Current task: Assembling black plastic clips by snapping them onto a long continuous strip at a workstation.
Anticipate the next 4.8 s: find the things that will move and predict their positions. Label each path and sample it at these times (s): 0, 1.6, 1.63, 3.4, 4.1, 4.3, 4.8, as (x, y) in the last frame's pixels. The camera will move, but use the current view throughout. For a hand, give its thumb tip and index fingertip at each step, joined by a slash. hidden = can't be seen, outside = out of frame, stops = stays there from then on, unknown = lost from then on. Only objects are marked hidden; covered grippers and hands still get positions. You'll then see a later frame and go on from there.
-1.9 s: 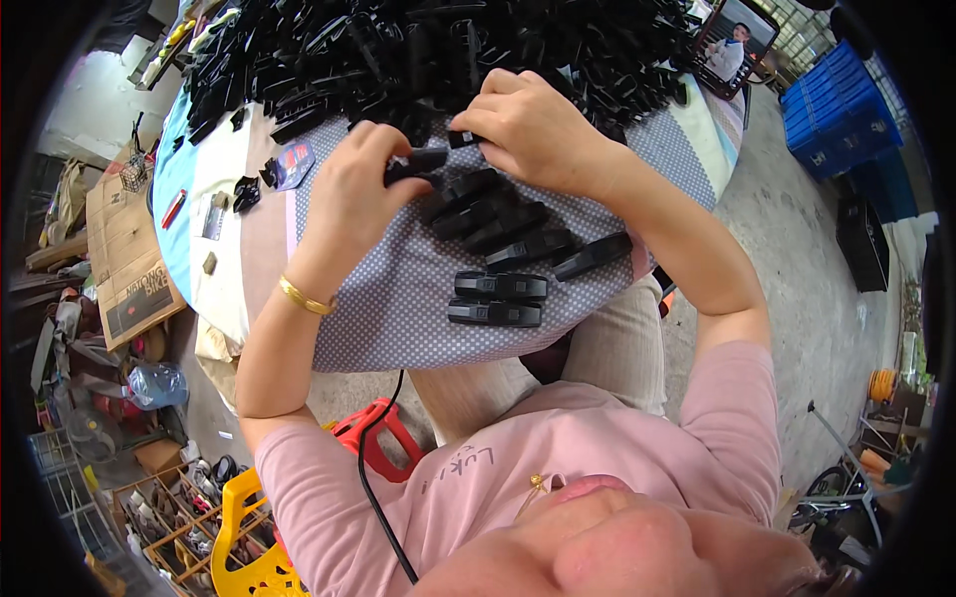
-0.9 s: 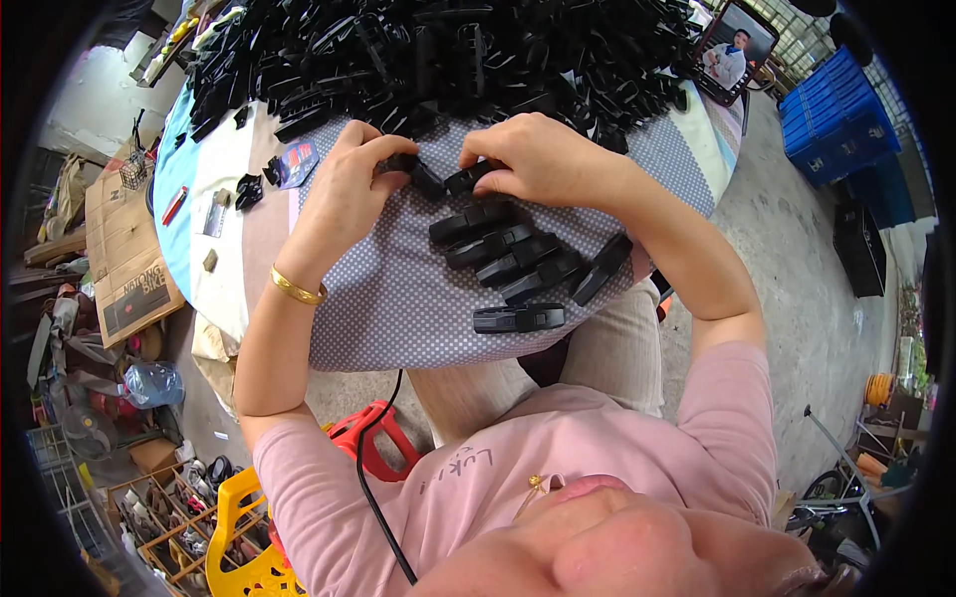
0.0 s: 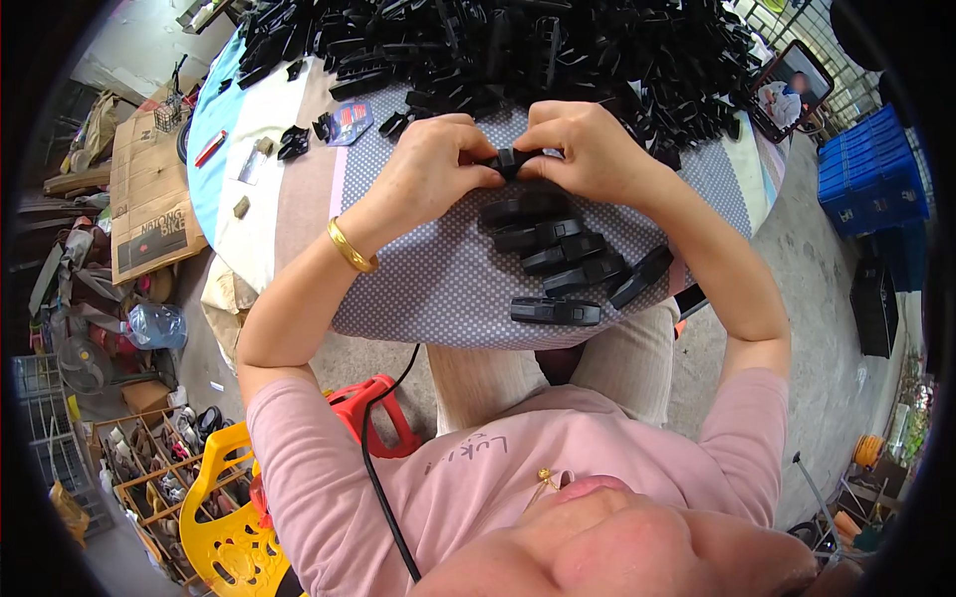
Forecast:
black plastic clip: (520, 164) (513, 229) stops
black plastic clip: (490, 161) (508, 149) (505, 146) (516, 155) (522, 198) stops
black plastic clip: hidden hidden hidden hidden hidden (442, 31) (528, 142)
left hand: (489, 178)/(482, 160) (472, 122)/(493, 123) (474, 123)/(494, 124) (486, 165)/(485, 147) (448, 60)/(452, 34) (425, 47)/(419, 27) (493, 154)/(502, 130)
right hand: (527, 168)/(518, 146) (558, 156)/(548, 136) (562, 156)/(552, 136) (539, 163)/(529, 139) (585, 150)/(568, 130) (565, 132)/(554, 106) (556, 107)/(549, 77)

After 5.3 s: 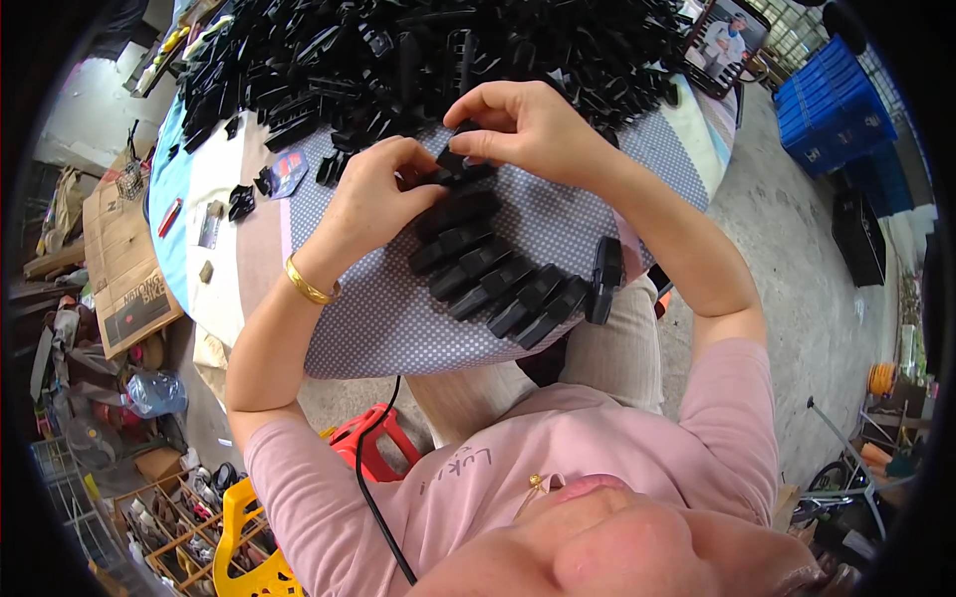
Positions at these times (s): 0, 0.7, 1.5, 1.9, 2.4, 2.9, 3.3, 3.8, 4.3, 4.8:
black plastic clip: (454, 173) (445, 173) (455, 175) (458, 181) (463, 194) stops
black plastic clip: hidden hidden hidden hidden (401, 53) (407, 143) (430, 164) (437, 157) (444, 160) (462, 201)
left hand: (432, 192)/(426, 175) (435, 189)/(426, 167) (435, 188)/(431, 170) (434, 192)/(434, 175) (421, 75)/(391, 39) (408, 148)/(405, 125) (428, 171)/(423, 150) (424, 173)/(416, 153) (427, 173)/(422, 155) (463, 95)/(435, 50)
right hand: (455, 143)/(444, 121) (477, 174)/(465, 151) (472, 178)/(460, 156) (493, 97)/(487, 84) (464, 148)/(472, 127) (470, 161)/(443, 141) (450, 150)/(432, 123) (470, 157)/(457, 136) (463, 164)/(450, 143) (496, 94)/(495, 69)

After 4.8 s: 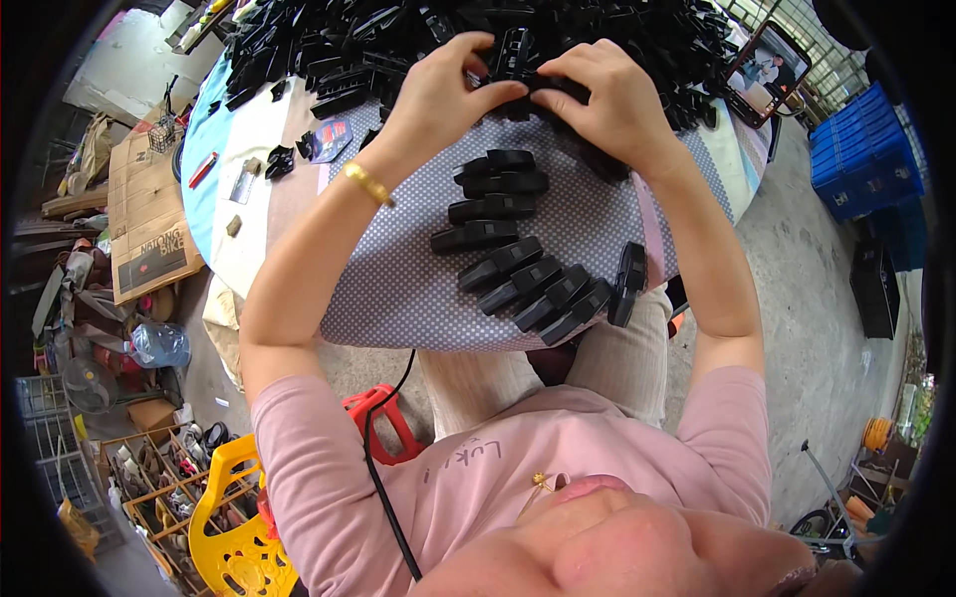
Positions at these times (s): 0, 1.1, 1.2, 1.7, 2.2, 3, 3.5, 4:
black plastic clip: (493, 72) (458, 135) (464, 135) (472, 144) (470, 152) (482, 154) (494, 156) (494, 184)
left hand: (511, 89)/(489, 43) (460, 149)/(461, 117) (462, 147)/(464, 116) (457, 158)/(469, 127) (469, 163)/(466, 145) (467, 166)/(458, 149) (466, 167)/(465, 150) (383, 79)/(388, 55)
right hand: (544, 93)/(546, 69) (490, 152)/(482, 130) (494, 161)/(485, 139) (534, 172)/(509, 156) (513, 165)/(482, 141) (524, 154)/(512, 131) (503, 162)/(493, 142) (509, 125)/(511, 104)

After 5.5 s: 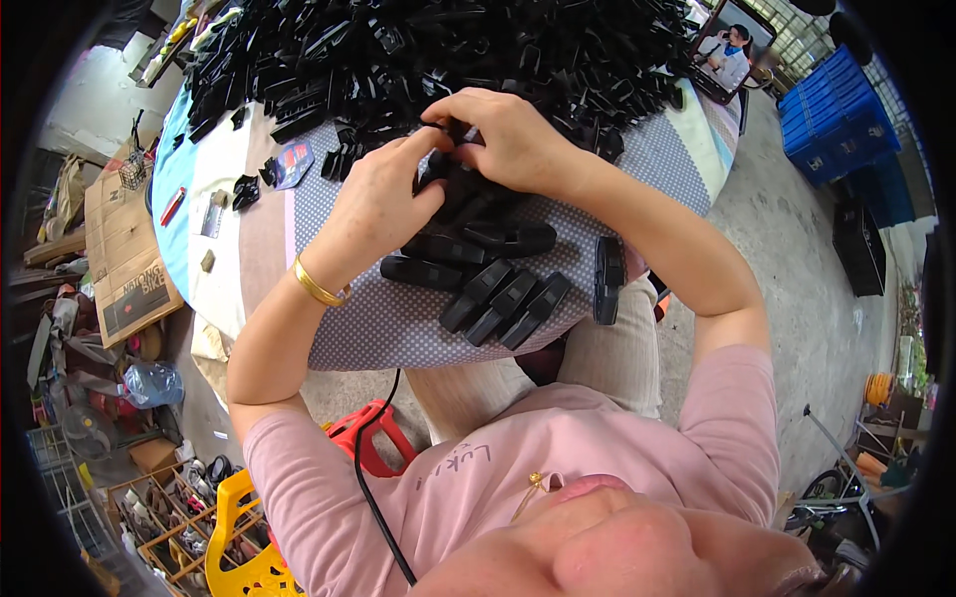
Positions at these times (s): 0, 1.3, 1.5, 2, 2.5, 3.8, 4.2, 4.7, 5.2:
black plastic clip: hidden hidden hidden hidden (328, 104) (439, 157) (445, 151) (443, 158) (448, 174)
left hand: (435, 185)/(441, 146) (418, 169)/(410, 149) (418, 169)/(413, 149) (405, 133)/(400, 120) (325, 93)/(312, 93) (429, 173)/(423, 152) (421, 164)/(413, 146) (421, 167)/(416, 150) (426, 184)/(425, 166)
right hand: (455, 146)/(432, 114) (480, 151)/(464, 129) (476, 150)/(460, 130) (469, 135)/(466, 109) (451, 137)/(457, 118) (456, 145)/(440, 135) (480, 140)/(471, 122) (472, 122)/(479, 109) (452, 124)/(461, 108)

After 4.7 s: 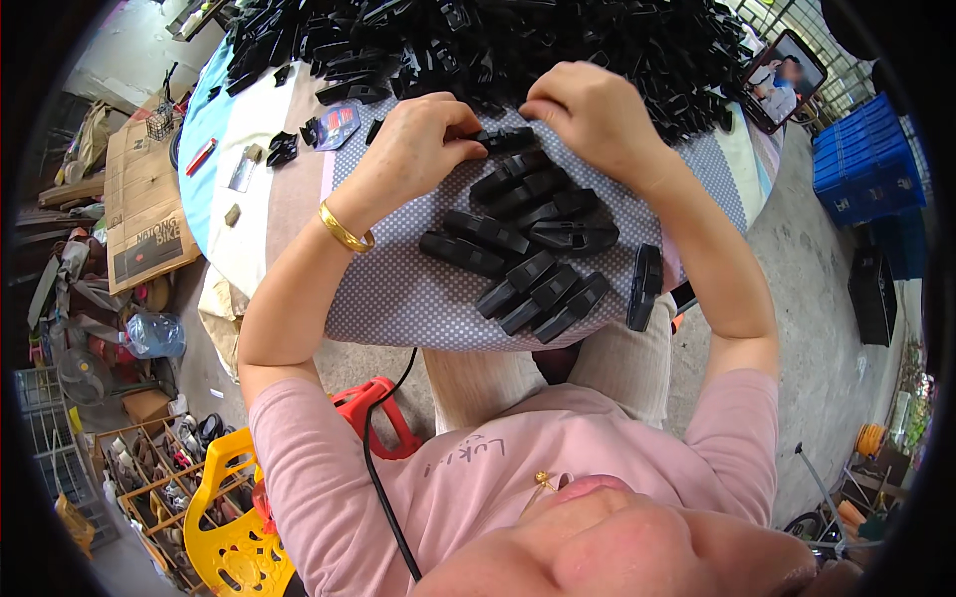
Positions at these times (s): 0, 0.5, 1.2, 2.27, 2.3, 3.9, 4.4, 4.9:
black plastic clip: (499, 142) (500, 157) (498, 133) (518, 161) (520, 164) (531, 200) stops
black plastic clip: hidden hidden hidden hidden hidden (476, 148) (471, 154) (496, 147)
left hand: (473, 147)/(469, 130) (477, 165)/(477, 147) (476, 150)/(470, 130) (489, 174)/(490, 155) (491, 176)/(492, 157) (479, 150)/(469, 128) (447, 143)/(468, 128) (470, 159)/(462, 137)
right hand: (531, 110)/(540, 100) (508, 110)/(518, 96) (522, 141)/(516, 124) (534, 83)/(549, 70) (537, 82)/(551, 72) (512, 155)/(501, 148) (525, 168)/(510, 150) (529, 153)/(521, 135)

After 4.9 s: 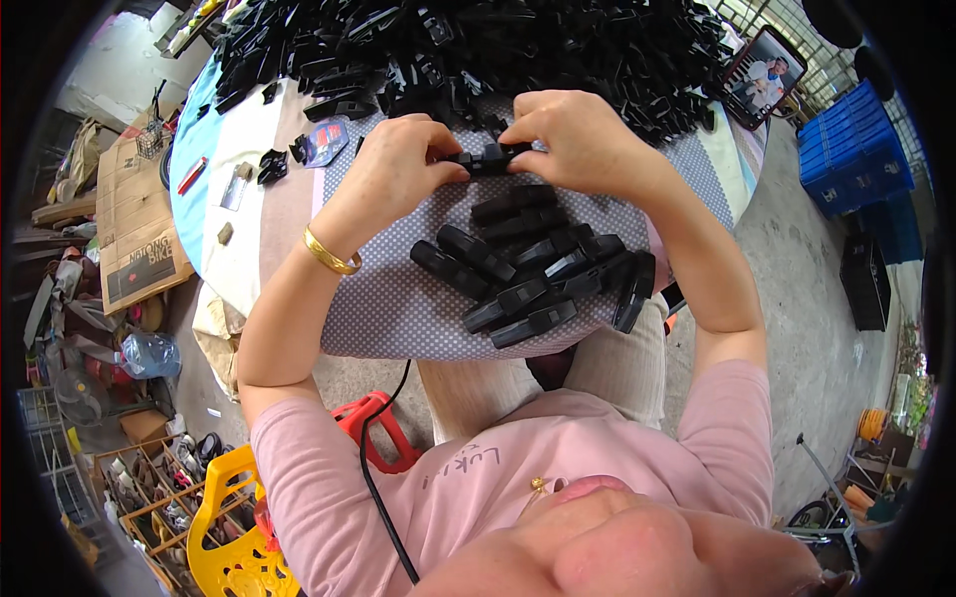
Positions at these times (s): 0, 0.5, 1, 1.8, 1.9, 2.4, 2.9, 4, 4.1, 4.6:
black plastic clip: (482, 158) (483, 163) (496, 199) stops
black plastic clip: hidden hidden (338, 84) (498, 146) (513, 158) (469, 152) (476, 161) (488, 176) stops
black plastic clip: hidden hidden hidden hidden hidden hidden hidden (353, 77) (345, 103) (494, 151)
left hand: (457, 171)/(448, 149) (463, 171)/(453, 155) (329, 93)/(328, 76) (459, 154)/(464, 145) (481, 175)/(486, 164) (464, 169)/(474, 135) (454, 160)/(476, 140) (345, 95)/(347, 77) (326, 106)/(327, 89) (461, 152)/(463, 137)
right hand: (515, 163)/(507, 145) (508, 166)/(500, 145) (488, 134)/(493, 107) (512, 76)/(503, 61) (510, 82)/(504, 73) (511, 156)/(503, 136) (510, 145)/(505, 121) (474, 129)/(463, 104) (465, 131)/(453, 104) (510, 97)/(507, 72)

